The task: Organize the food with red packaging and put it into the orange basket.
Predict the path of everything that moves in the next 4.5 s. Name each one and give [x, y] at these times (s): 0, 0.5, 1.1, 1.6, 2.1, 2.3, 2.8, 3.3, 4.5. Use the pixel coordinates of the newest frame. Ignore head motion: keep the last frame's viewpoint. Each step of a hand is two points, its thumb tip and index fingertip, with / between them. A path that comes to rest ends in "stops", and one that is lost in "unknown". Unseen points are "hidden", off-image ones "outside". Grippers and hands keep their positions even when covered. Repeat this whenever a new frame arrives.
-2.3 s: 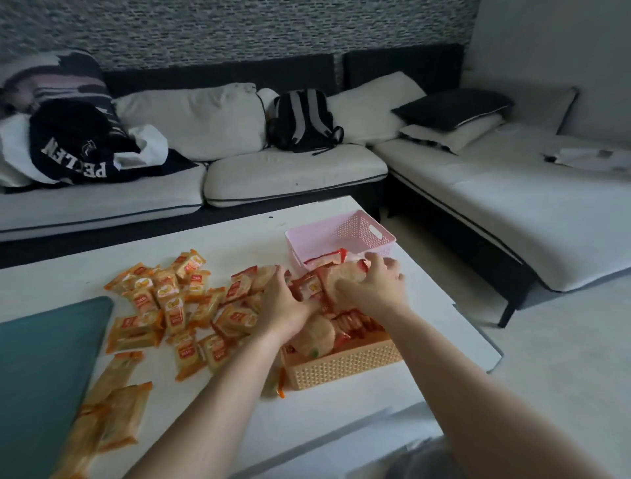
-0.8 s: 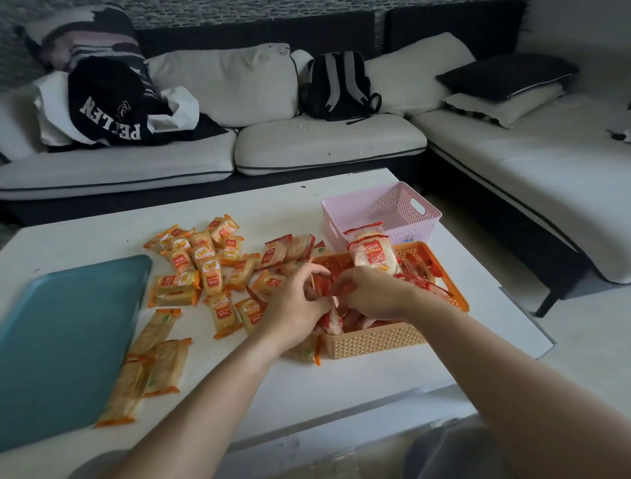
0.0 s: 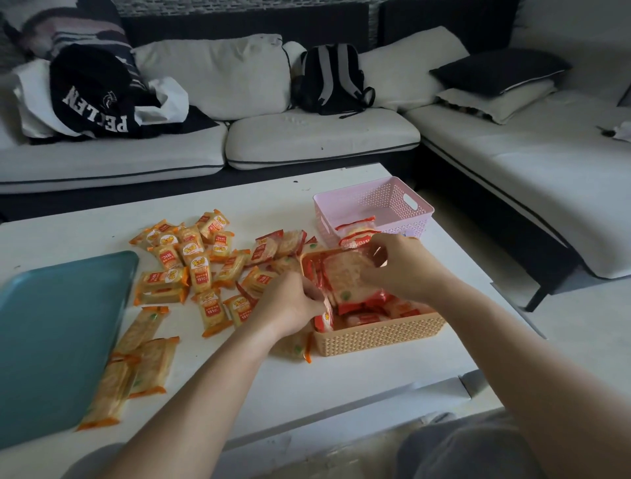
red rice cracker packet: [350, 279] [334, 299] [339, 311] hidden hidden hidden hidden hidden hidden
red rice cracker packet: hidden hidden hidden hidden [359, 293] [351, 303] [352, 303] hidden hidden
red rice cracker packet: [359, 242] [359, 242] [359, 242] [359, 242] [359, 242] [359, 242] [359, 242] [369, 253] [364, 290]
left hand: [321, 302]/[325, 302] [330, 273]/[331, 265] [335, 304]/[335, 291] [334, 310]/[334, 297] [339, 299]/[337, 295] [337, 284]/[336, 272] [344, 285]/[360, 275] [362, 304]/[355, 312] [370, 309]/[364, 287]
right hand: [363, 274]/[370, 267] [340, 309]/[347, 290] [355, 305]/[371, 297] [362, 309]/[364, 300] [378, 284]/[379, 292] [365, 298]/[361, 284] [360, 325]/[358, 299] [391, 245]/[380, 238] [367, 275]/[356, 263]

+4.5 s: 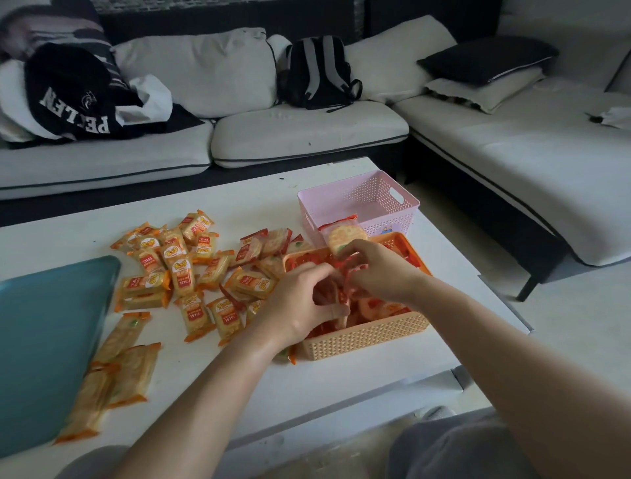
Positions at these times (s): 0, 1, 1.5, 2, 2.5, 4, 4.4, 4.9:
red rice cracker packet: [344, 235] [339, 238] [363, 283] [359, 307] hidden hidden hidden hidden
red rice cracker packet: hidden hidden hidden hidden hidden [405, 300] [398, 296] [415, 285]
left hand: [351, 308]/[345, 285] [318, 255]/[324, 256] [348, 256]/[359, 248] [363, 272]/[355, 275] [365, 284]/[355, 282] [377, 295]/[371, 278] [384, 299]/[383, 288] [377, 304]/[379, 294]
right hand: [348, 273]/[338, 261] [342, 254]/[361, 210] [363, 288]/[382, 278] [356, 295]/[360, 307] [382, 292]/[385, 288] [403, 264]/[388, 262] [397, 289]/[399, 287] [434, 254]/[412, 260]

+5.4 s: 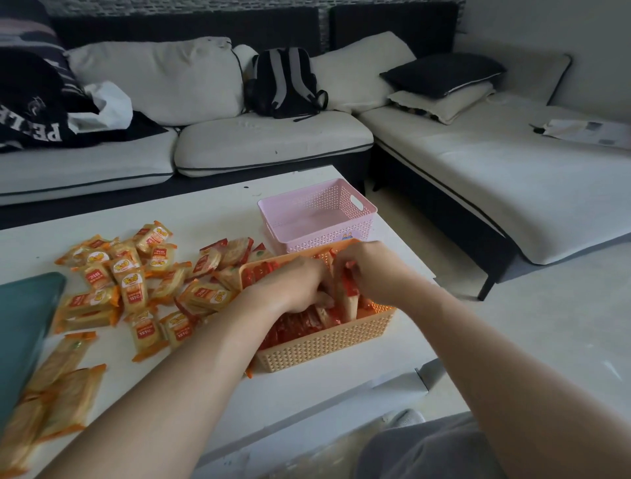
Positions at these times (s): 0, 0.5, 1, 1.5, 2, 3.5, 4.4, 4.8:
red rice cracker packet: [346, 296] [332, 303] hidden hidden hidden hidden hidden hidden
bunch of red rice cracker packets: [222, 256] [222, 256] [222, 256] [222, 256] [222, 256] [222, 256] [209, 261] [170, 234]
red rice cracker packet: hidden hidden hidden hidden [253, 258] [253, 258] [253, 262] [223, 221]
orange snack packet: [146, 333] [146, 333] [146, 333] [146, 333] [144, 338] hidden hidden [124, 346]
orange snack packet: [207, 296] [207, 296] [207, 296] [207, 296] [193, 296] [197, 324] stops
left hand: [330, 303]/[337, 301] [329, 302]/[329, 276] [361, 287]/[338, 246] [343, 271]/[322, 231] [142, 346]/[139, 344] [182, 299]/[181, 294] [207, 267]/[208, 258] [180, 235]/[169, 228]
right hand: [364, 270]/[340, 278] [354, 299]/[341, 305] [366, 271]/[366, 248] [351, 258]/[346, 238] [191, 340]/[192, 331] [200, 295]/[215, 279] [262, 254]/[251, 240] [213, 218]/[232, 219]

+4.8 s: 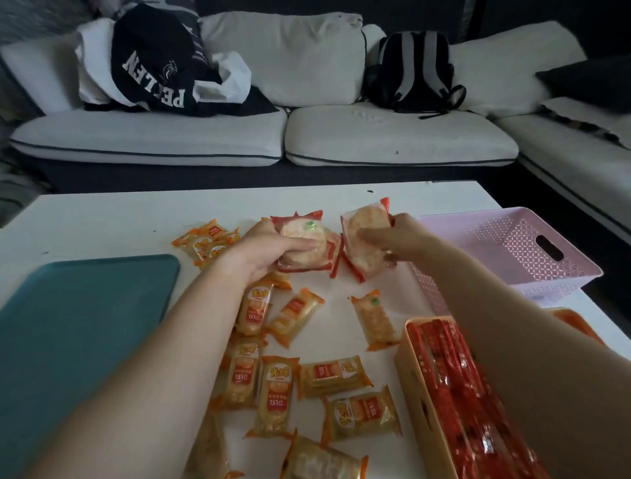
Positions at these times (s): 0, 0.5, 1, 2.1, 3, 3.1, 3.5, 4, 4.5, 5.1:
bunch of red rice cracker packets: [306, 244] [247, 230] [124, 229] [270, 276] [600, 400] [601, 400] [624, 422] hidden hidden hidden
red rice cracker packet: [367, 240] [329, 236] hidden hidden hidden hidden hidden hidden hidden hidden
bunch of orange snack packets: [212, 245] [212, 245] [237, 256] [251, 261] stops
left hand: [325, 253]/[303, 235] [254, 231]/[256, 211] [122, 211]/[129, 211] [280, 255]/[279, 222] [622, 410]/[511, 322] [568, 388]/[513, 333] outside/[620, 291] outside [610, 395]/[628, 368] [618, 356]/[592, 327]
right hand: [360, 234]/[375, 238] [324, 249]/[339, 235] [210, 273]/[203, 246] [317, 234]/[301, 244] outside outside/[617, 357] outside outside outside [621, 422]/outside

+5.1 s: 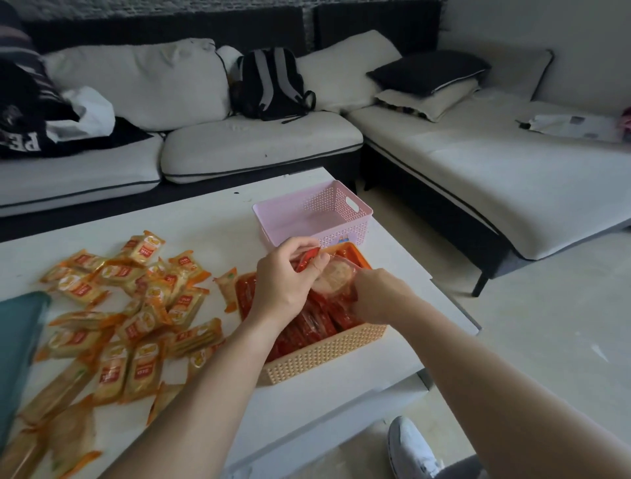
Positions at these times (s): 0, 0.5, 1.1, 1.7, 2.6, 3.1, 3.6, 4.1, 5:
red rice cracker packet: [332, 276] [333, 264] [351, 245] [373, 279] hidden hidden hidden hidden hidden
red rice cracker packet: [276, 290] [276, 290] [276, 290] [276, 290] [276, 304] [315, 247] [376, 279] hidden hidden
red rice cracker packet: hidden hidden [329, 314] [322, 312] [312, 309] [312, 309] [312, 310] [313, 312] [315, 268]
red rice cracker packet: hidden hidden hidden hidden hidden hidden hidden [359, 292] [376, 262]
left hand: [326, 255]/[319, 244] [328, 275]/[330, 261] [340, 288]/[336, 293] [354, 297]/[367, 291] [310, 299]/[261, 256] [301, 221]/[297, 226] [356, 304]/[370, 300] [320, 352]/[323, 280] [337, 278]/[312, 284]
right hand: [358, 296]/[364, 305] [337, 279]/[352, 246] [357, 246]/[371, 223] [376, 277]/[379, 260] [350, 264]/[342, 274] [328, 236]/[323, 237] [375, 271]/[376, 267] [365, 281]/[377, 290] [383, 257]/[376, 246]

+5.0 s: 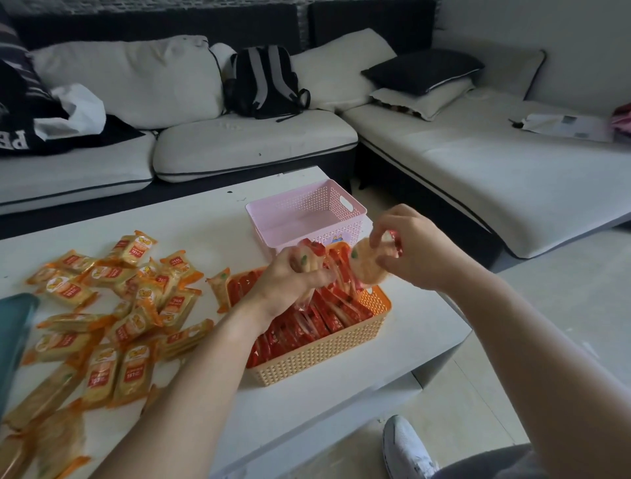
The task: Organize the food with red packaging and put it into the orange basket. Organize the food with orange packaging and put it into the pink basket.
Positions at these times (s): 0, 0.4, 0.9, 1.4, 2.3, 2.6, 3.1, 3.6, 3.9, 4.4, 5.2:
orange basket: [310, 319] [310, 319] [310, 319] [310, 319] [310, 319] [310, 319] [310, 319] [310, 319] [296, 323] [176, 281] [244, 198]
pink basket: [306, 216] [306, 216] [306, 216] [306, 216] [306, 216] [306, 216] [306, 216] [306, 216] [306, 216] [316, 211] [306, 248]
red rice cracker packet: [308, 269] [313, 272] [337, 259] [367, 239] [363, 279] [362, 276] [361, 293] hidden hidden hidden hidden
red rice cracker packet: [369, 262] [359, 288] hidden hidden hidden hidden hidden hidden hidden hidden hidden
left hand: [330, 278]/[305, 284] [335, 260]/[312, 291] [330, 247]/[342, 255] [368, 250]/[349, 236] [347, 290]/[356, 282] [363, 288]/[364, 283] [363, 295]/[358, 292] [303, 276]/[296, 269] [252, 301]/[245, 307] [103, 268]/[114, 283] [209, 197]/[209, 209]
right hand: [376, 257]/[369, 246] [356, 277]/[354, 272] [373, 210]/[359, 234] [371, 247]/[376, 209] [363, 263]/[379, 267] [365, 263]/[379, 273] [357, 284]/[375, 283] [361, 283]/[378, 272] [358, 288]/[366, 292] [305, 230]/[287, 228] [261, 275]/[258, 274]

